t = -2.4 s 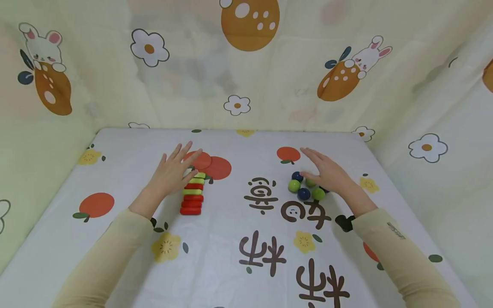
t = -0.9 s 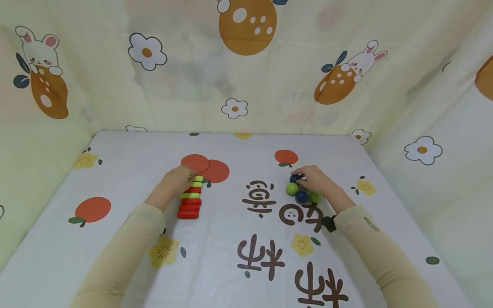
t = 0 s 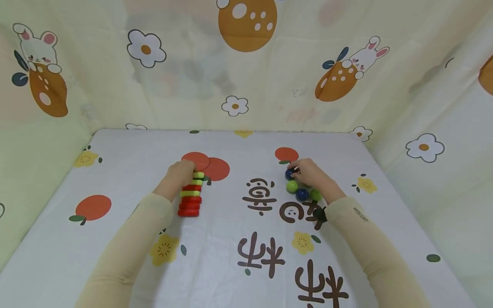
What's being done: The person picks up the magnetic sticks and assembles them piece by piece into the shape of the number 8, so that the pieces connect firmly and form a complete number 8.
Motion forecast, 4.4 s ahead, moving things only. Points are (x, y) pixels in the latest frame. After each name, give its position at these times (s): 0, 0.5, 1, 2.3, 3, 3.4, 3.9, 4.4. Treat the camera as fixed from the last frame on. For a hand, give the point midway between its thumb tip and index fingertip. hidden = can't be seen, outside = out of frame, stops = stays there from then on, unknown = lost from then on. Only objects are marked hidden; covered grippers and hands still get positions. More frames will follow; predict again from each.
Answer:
lime green magnetic stick: (198, 175) (203, 175) (208, 176) (228, 177) (232, 177) stops
dark blue magnetic ball: (290, 174) (284, 173) (276, 173) (260, 175) (247, 178) stops
left hand: (203, 177) (211, 176) (217, 177) (235, 175) (238, 175) (240, 175) stops
right hand: (297, 171) (290, 170) (282, 170) (268, 173) (255, 174) (254, 174) (254, 174) (259, 171)

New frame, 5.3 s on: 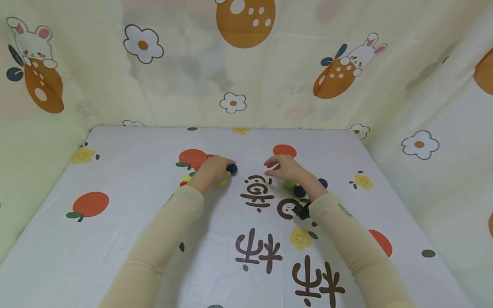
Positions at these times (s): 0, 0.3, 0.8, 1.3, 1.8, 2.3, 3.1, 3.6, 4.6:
lime green magnetic stick: (223, 180) (224, 180) (233, 183) (236, 181) (241, 177) stops
lime green magnetic ball: (290, 184) (290, 184) (290, 184) (289, 182) (288, 182) (286, 180) (274, 176) (264, 173) (255, 174)
right hand: (273, 169) (280, 171) (290, 175) (293, 182) (293, 180) (290, 178) (281, 174) (270, 172) (261, 172)

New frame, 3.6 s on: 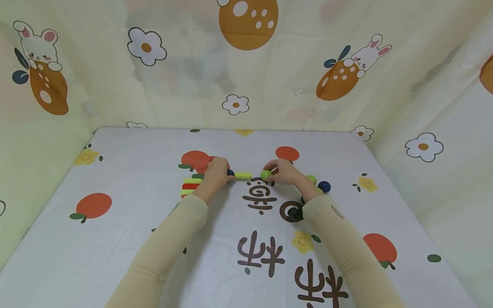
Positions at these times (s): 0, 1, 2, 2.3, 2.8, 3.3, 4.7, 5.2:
lime green magnetic ball: (267, 175) (257, 176) stops
left hand: (240, 175) (240, 175) (240, 176) (240, 175) (240, 172) (231, 168) (205, 178) (211, 175)

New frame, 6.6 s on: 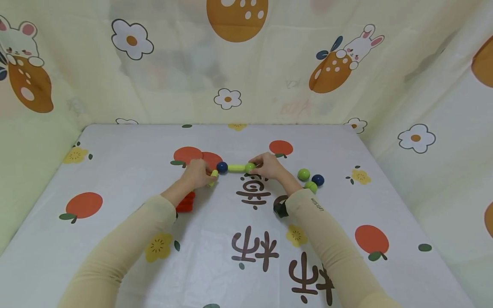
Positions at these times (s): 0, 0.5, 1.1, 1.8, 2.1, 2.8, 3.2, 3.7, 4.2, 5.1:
lime green magnetic stick: (213, 178) (219, 182) (221, 181) (221, 181) (222, 180) stops
left hand: (224, 177) (229, 180) (230, 181) (230, 178) (231, 174) (234, 164) stops
right hand: (257, 167) (257, 167) (257, 167) (257, 167) (258, 166) (259, 164) (260, 164) (264, 164) (268, 165) (278, 168)

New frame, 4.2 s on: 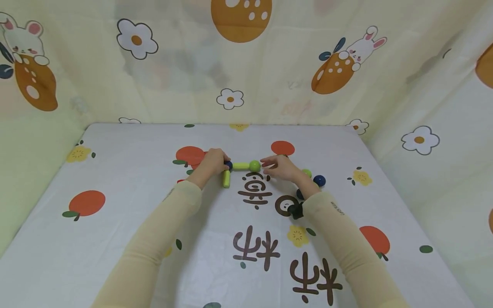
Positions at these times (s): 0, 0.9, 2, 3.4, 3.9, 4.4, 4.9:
dark blue magnetic ball: (300, 194) (300, 194) (303, 193) (272, 191) (257, 192) (245, 193) (236, 193)
right hand: (270, 165) (280, 168) (305, 187) (280, 189) (266, 190) (254, 191) (245, 191)

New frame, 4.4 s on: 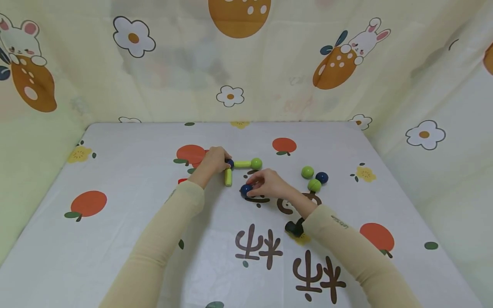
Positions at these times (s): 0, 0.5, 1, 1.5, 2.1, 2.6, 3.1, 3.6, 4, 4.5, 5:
dark blue magnetic ball: (246, 191) (238, 191) (229, 189) stops
right hand: (256, 189) (247, 189) (239, 187) (238, 187) (245, 184) (261, 169) (266, 161) stops

